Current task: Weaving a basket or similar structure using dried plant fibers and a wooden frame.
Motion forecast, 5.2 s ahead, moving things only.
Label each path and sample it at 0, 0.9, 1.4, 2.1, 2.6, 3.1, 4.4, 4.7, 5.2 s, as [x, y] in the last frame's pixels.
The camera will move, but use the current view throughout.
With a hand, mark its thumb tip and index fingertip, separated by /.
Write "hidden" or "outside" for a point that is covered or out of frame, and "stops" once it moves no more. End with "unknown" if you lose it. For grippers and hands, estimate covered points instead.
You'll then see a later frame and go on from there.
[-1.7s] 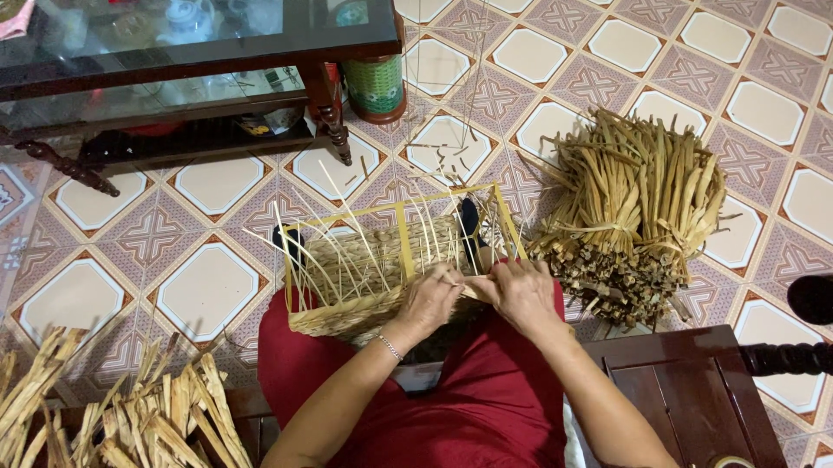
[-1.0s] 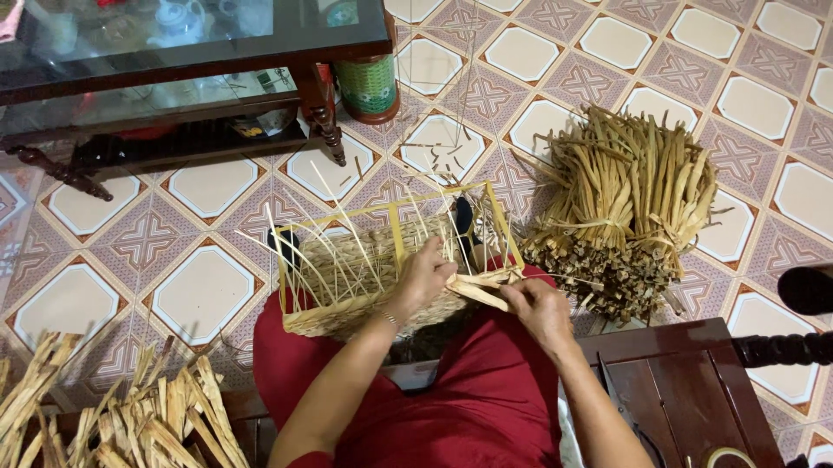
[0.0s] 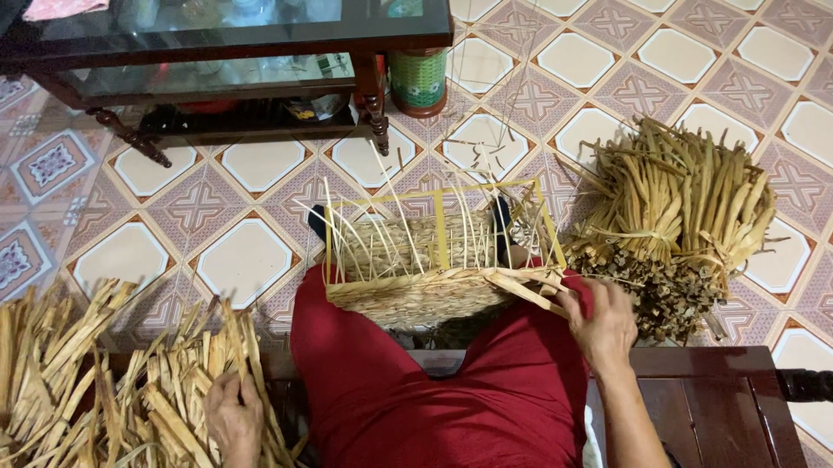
left hand: [245, 386]/[236, 378] [478, 284]/[475, 267] [490, 275]/[487, 276] [491, 259]/[488, 247] [496, 265]/[502, 264] [516, 296]/[517, 280] [505, 256]/[497, 236] [508, 259]/[493, 235] [522, 286]/[528, 280]
right hand: [563, 295]/[584, 281] outside [522, 273]/[526, 274] [515, 278]/[520, 271] [534, 285]/[530, 269] [533, 279]/[533, 274] [536, 292]/[554, 277] [547, 292]/[546, 289] [543, 272]/[536, 259]

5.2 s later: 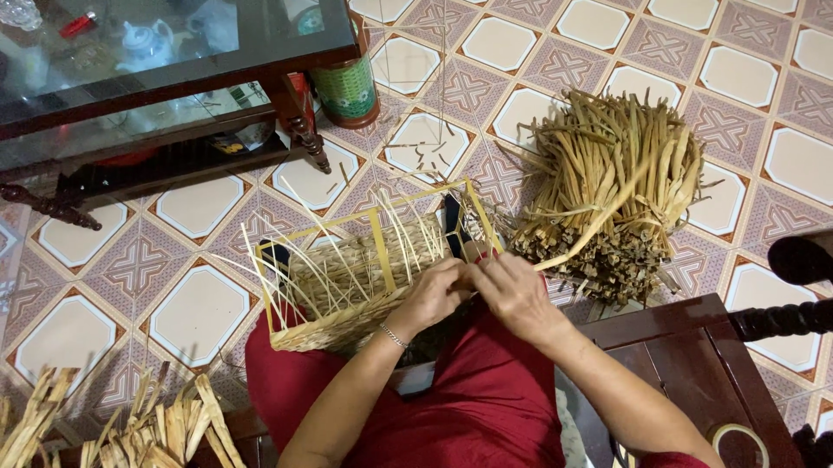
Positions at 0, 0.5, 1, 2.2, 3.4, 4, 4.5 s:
left hand: [469, 290]/[473, 283] [468, 280]/[469, 265] [461, 285]/[459, 285] [472, 269]/[485, 256] [480, 271]/[480, 270] [480, 252]/[467, 229] [478, 267]/[498, 262]
right hand: [482, 274]/[472, 264] [496, 275]/[499, 275] [476, 264]/[487, 263] [519, 283]/[523, 277] [491, 261]/[502, 255] [515, 258]/[524, 255] [537, 269]/[542, 267]

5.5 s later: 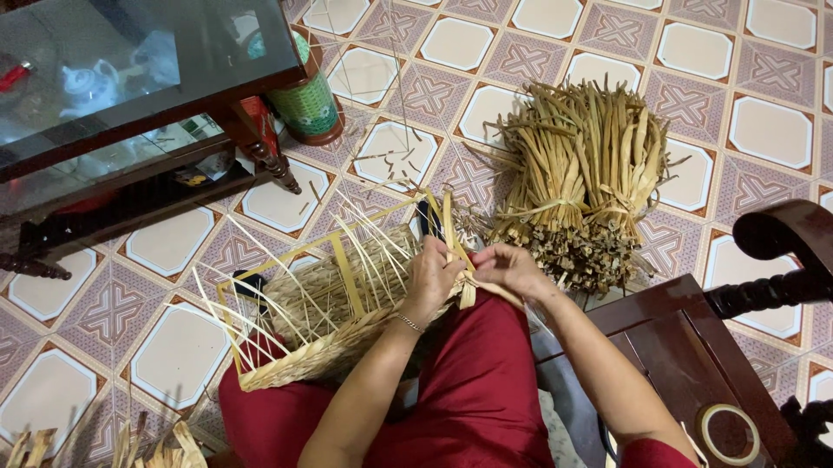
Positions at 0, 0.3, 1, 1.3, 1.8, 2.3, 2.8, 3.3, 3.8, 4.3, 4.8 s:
woven basket with yellow frame: [346, 296] [347, 298] [345, 298] [342, 301] [341, 300] [334, 306] stops
left hand: [460, 257]/[445, 251] [455, 264]/[455, 270] [469, 262]/[463, 274] [468, 267]/[458, 277] [466, 260]/[458, 272] [436, 255]/[428, 270] [439, 264]/[429, 276] [452, 270]/[444, 284] [470, 291]/[460, 257] [466, 277]/[455, 275] [464, 286]/[466, 282]
right hand: [476, 276]/[477, 268] [467, 252]/[457, 243] [507, 253]/[501, 253] [493, 247]/[482, 252] [506, 289]/[491, 289] [466, 309]/[460, 298] [489, 259]/[489, 257] [501, 269]/[501, 260] [501, 282]/[501, 278] [474, 287]/[468, 267] [480, 288]/[477, 280]

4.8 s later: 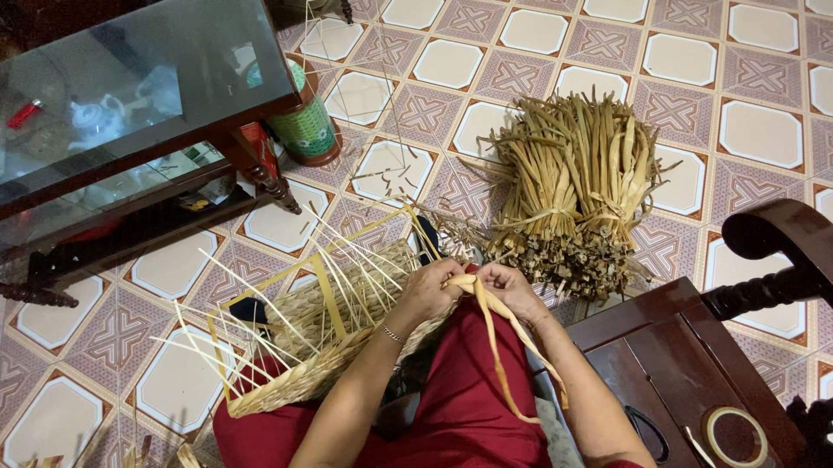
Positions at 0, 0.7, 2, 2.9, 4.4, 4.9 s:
left hand: [460, 290]/[461, 285] [446, 264]/[448, 275] [456, 280]/[457, 277] [454, 277]/[446, 274] [455, 265]/[459, 269] [448, 260]/[446, 267]
right hand: [476, 291]/[474, 283] [474, 287]/[467, 282] [479, 272]/[465, 281] [490, 261]/[482, 260] [473, 269]/[477, 258] [477, 273]/[479, 264]

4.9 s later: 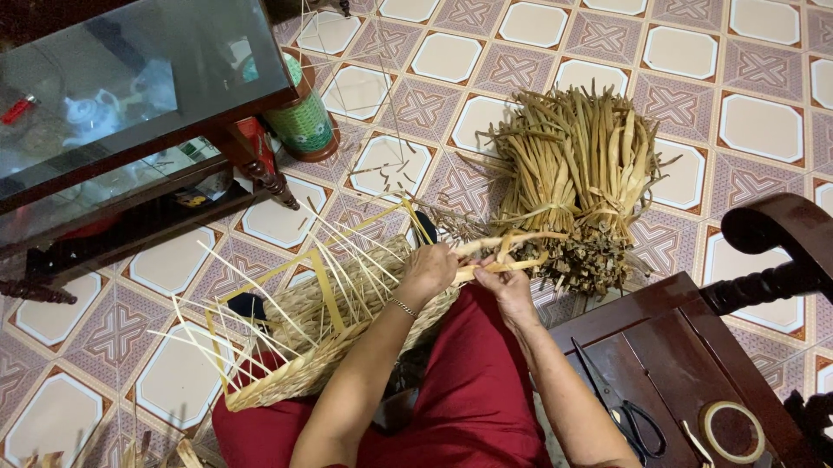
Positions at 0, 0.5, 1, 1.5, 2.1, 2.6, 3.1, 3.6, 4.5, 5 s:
woven basket with yellow frame: [333, 312] [337, 313] [339, 310] [338, 307] [314, 344] [338, 352] [323, 373] [323, 377] [301, 385] [298, 378]
left hand: [449, 259]/[448, 265] [444, 248]/[438, 251] [467, 268]/[453, 243] [377, 243]/[360, 202] [209, 401]/[182, 351] [253, 405]/[221, 369] [252, 418]/[213, 387] [269, 418]/[287, 401] [233, 405]/[243, 393] [225, 402]/[228, 367]
right hand: [478, 272]/[481, 263] [474, 266]/[474, 258] [477, 263]/[475, 258] [522, 260]/[515, 256] [442, 312]/[450, 268] [463, 332]/[465, 315] [462, 415]/[470, 407] [354, 402]/[355, 384] [323, 401]/[321, 398] [441, 390]/[428, 388]

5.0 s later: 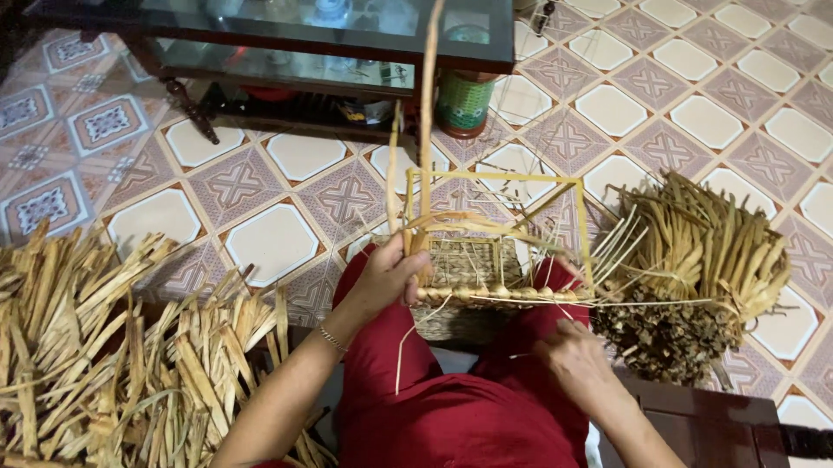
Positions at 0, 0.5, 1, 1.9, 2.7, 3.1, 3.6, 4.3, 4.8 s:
left hand: [423, 253]/[430, 230] [417, 245]/[423, 252] [415, 247]/[422, 252] [430, 286]/[441, 257] [398, 272]/[394, 258] [425, 281]/[423, 283] [412, 306]/[417, 289] [429, 322]/[455, 292] [439, 282]/[440, 273]
right hand: [547, 351]/[534, 346] [515, 299]/[498, 300] [489, 268]/[493, 260] [448, 288]/[456, 240] [472, 281]/[474, 278] [447, 294]/[451, 273] [458, 287]/[453, 285] [448, 355]/[476, 261] [466, 350]/[461, 328]

